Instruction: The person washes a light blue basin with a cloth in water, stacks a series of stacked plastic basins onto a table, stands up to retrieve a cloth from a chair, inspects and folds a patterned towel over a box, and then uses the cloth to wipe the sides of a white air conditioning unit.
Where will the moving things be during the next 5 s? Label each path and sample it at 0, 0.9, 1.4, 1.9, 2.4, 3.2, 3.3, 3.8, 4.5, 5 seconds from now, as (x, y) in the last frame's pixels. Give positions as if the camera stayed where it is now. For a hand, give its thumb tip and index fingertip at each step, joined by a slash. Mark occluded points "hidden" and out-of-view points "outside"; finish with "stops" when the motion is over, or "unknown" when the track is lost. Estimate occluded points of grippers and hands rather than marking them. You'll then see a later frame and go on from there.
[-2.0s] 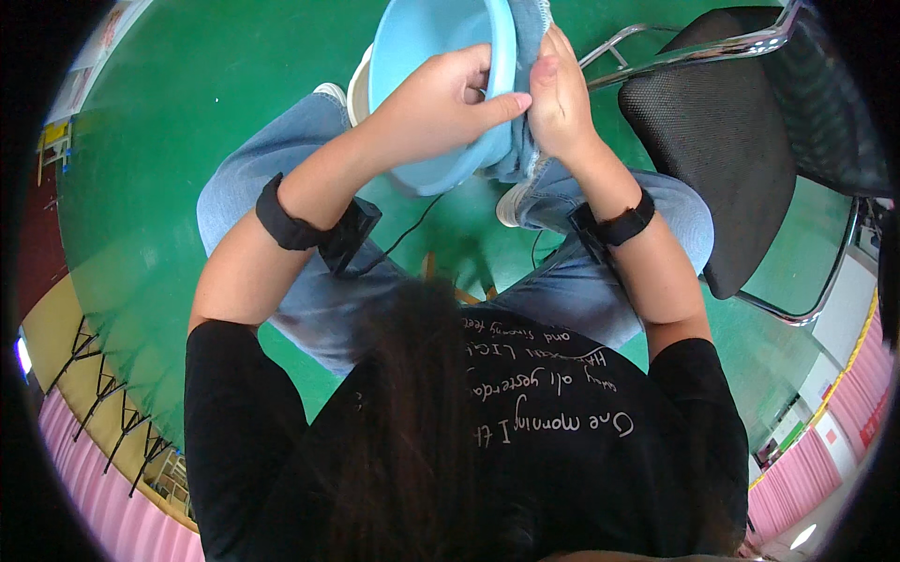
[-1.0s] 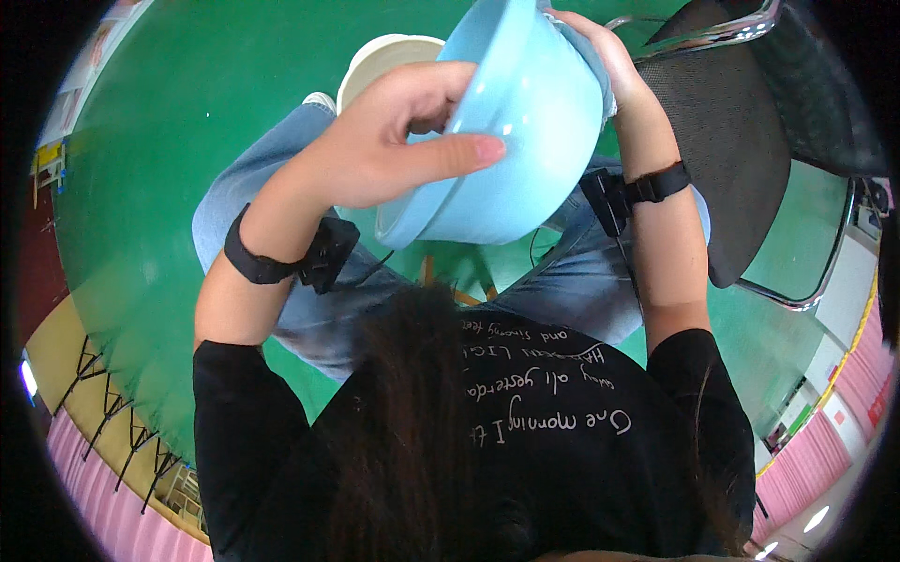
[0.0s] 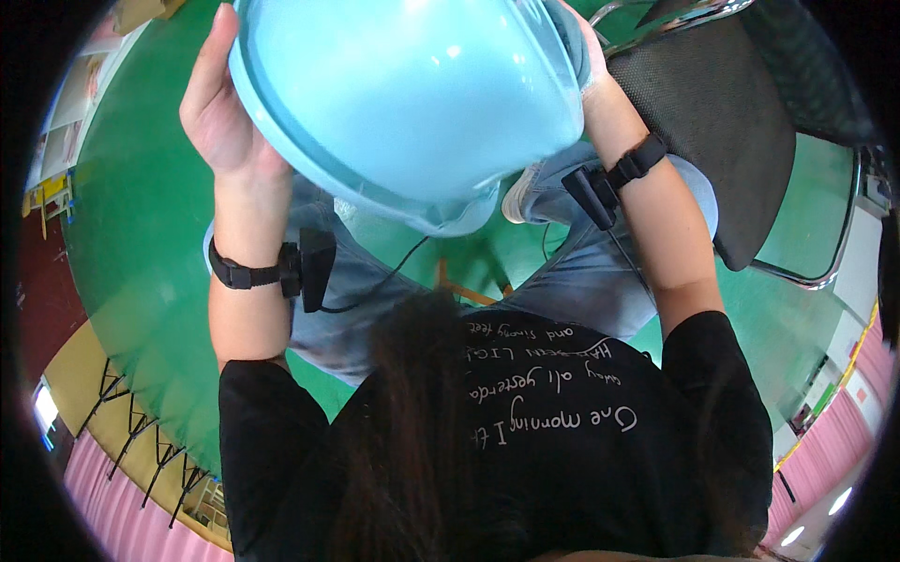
light blue plastic basin: (408, 96) (440, 49) (438, 23) (429, 3) outside (473, 20) (473, 26) (481, 53) (424, 55) (357, 37)
blue-grey cloth: (570, 42) (595, 30) (551, 92) (526, 97) (517, 89) (503, 104) (506, 109) (521, 124) (511, 33) (463, 33)
left hand: (210, 36)/outside (283, 22)/outside (332, 22)/outside (446, 76)/(418, 10) (497, 86)/(499, 56) (451, 36)/outside (450, 35)/(443, 4) (446, 31)/(454, 16) outside outside
right hand: outside outside outside (549, 1)/outside (549, 12)/outside (522, 23)/(472, 14) (518, 24)/(471, 19) outside (522, 7)/(463, 4) (462, 59)/(428, 40)

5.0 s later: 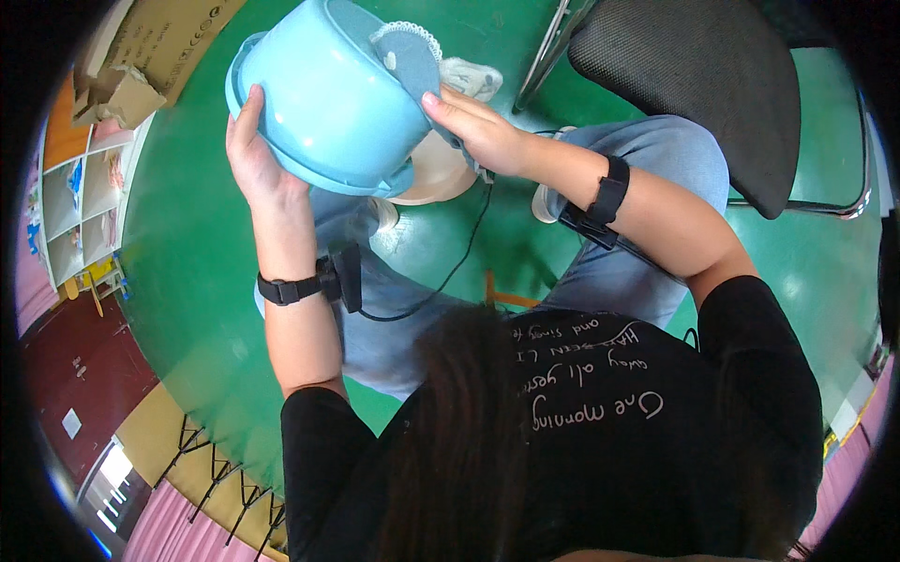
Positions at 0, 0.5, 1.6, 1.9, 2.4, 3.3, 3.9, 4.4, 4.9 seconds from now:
light blue plastic basin: (335, 98) (369, 80) (368, 91) (378, 106) (383, 104) (317, 84) (393, 74) (410, 101) (408, 139)
blue-grey cloth: (419, 67) (442, 36) (426, 44) (421, 40) (427, 26) (422, 93) (484, 72) (520, 68) (510, 76)
left hand: (256, 89)/(270, 67) (297, 82)/(292, 57) (300, 88)/(301, 63) (314, 86)/(316, 64) (319, 85)/(326, 66) (260, 95)/(257, 70) (397, 94)/(387, 84) (376, 167)/(388, 159) (377, 203)/(391, 192)
right hand: (422, 93)/(395, 81) (436, 48)/(416, 58) (428, 57)/(411, 63) (425, 57)/(399, 69) (433, 51)/(401, 45) (421, 78)/(403, 91) outside outside outside

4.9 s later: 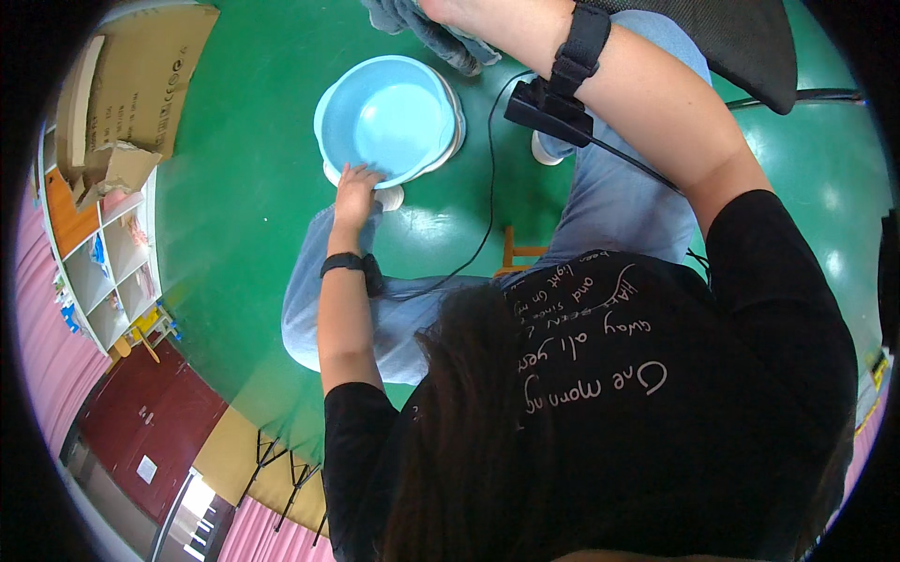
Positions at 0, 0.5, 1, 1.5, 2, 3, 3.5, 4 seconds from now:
light blue plastic basin: (385, 121) (390, 119) (391, 118) (381, 127) (382, 126) (400, 111) (409, 100) (418, 113)
blue-grey cloth: (433, 31) (428, 34) (433, 31) outside hidden outside stops
stack of cream and blue basins: (453, 138) (453, 138) (453, 138) (453, 138) (453, 138) (442, 96) (460, 94) (467, 121)
left hand: (373, 189)/(383, 175) (420, 179)/(418, 157) (414, 184)/(419, 165) (420, 156)/(416, 138) (396, 134)/(392, 123) (332, 102)/(318, 96) (327, 81)/(331, 86) (345, 82)/(367, 84)

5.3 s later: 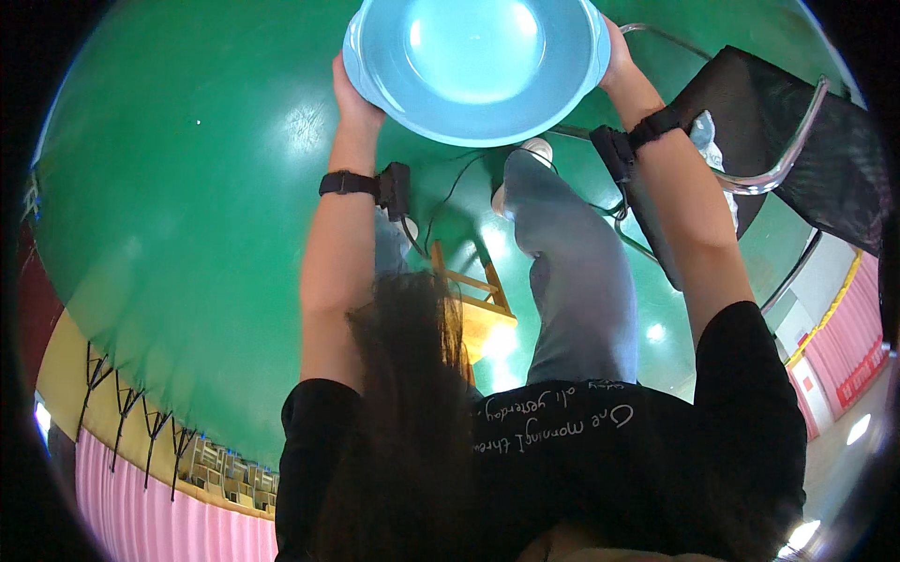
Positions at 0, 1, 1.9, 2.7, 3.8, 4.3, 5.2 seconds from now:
light blue plastic basin: (475, 53) (226, 373) hidden hidden hidden hidden hidden
stack of cream and blue basins: (475, 67) (350, 269) hidden hidden hidden hidden hidden
left hand: (340, 50)/(373, 30) (88, 374)/(130, 268) unknown

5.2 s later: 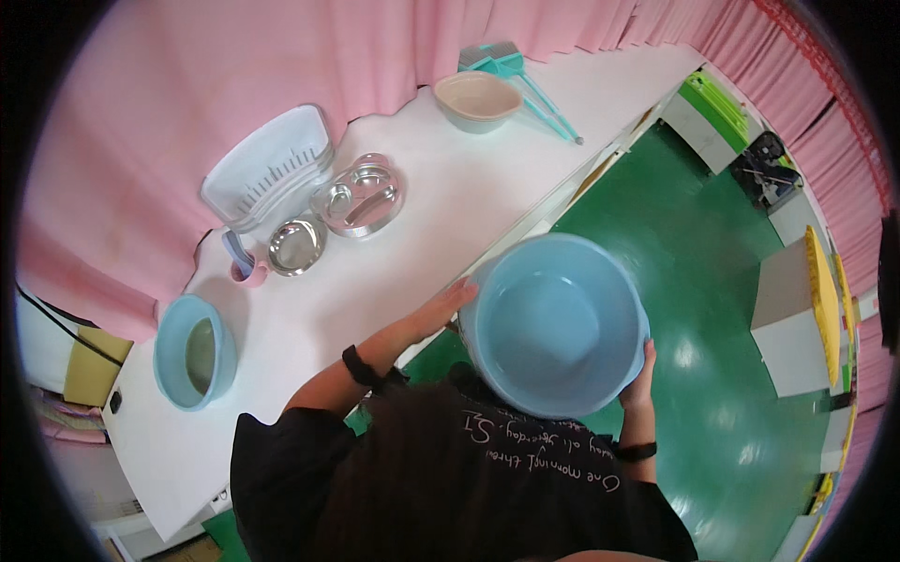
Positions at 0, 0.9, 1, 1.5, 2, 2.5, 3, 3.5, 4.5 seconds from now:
light blue plastic basin: (557, 325) (396, 80) (375, 88) (359, 106) (355, 112) (364, 93) stops
stack of cream and blue basins: (548, 332) (419, 127) (403, 132) (384, 144) (388, 142) (405, 118) stops
pinkish-beige plastic basin: (477, 103) (477, 103) (477, 103) (477, 103) (477, 103) (471, 108) (463, 98) (446, 87) (462, 77)
left hand: (472, 285)/(478, 278) (330, 70)/(349, 91) (320, 78)/(337, 98) (308, 103)/(317, 115) (308, 111)/(310, 122) (399, 117)/(391, 97) (397, 117)/(388, 101) (387, 128)/(383, 107) (386, 122)/(376, 100)
right hand: (651, 338)/(620, 325) (471, 44)/(453, 60) (457, 44)/(439, 58) (425, 57)/(410, 75) (419, 60)/(407, 79) (503, 110)/(506, 100) (494, 100)/(490, 98) (469, 90)/(471, 90) (616, 194)/(611, 196)

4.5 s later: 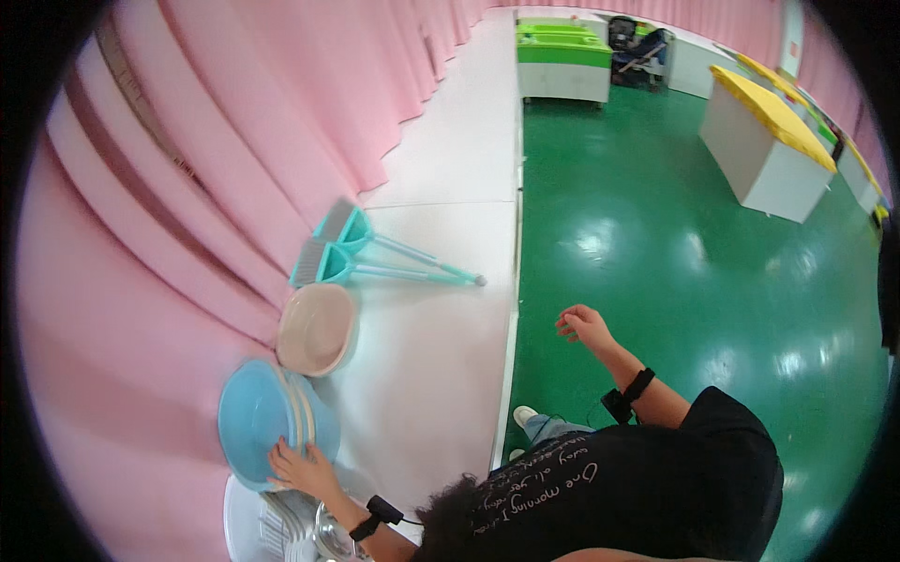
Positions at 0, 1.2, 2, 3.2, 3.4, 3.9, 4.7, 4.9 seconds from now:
left hand: (302, 448)/(276, 440) (726, 418)/(735, 420) (795, 403)/(799, 409) unknown
right hand: (564, 315)/(559, 316) (765, 482)/(762, 479) (798, 489)/(795, 487) unknown

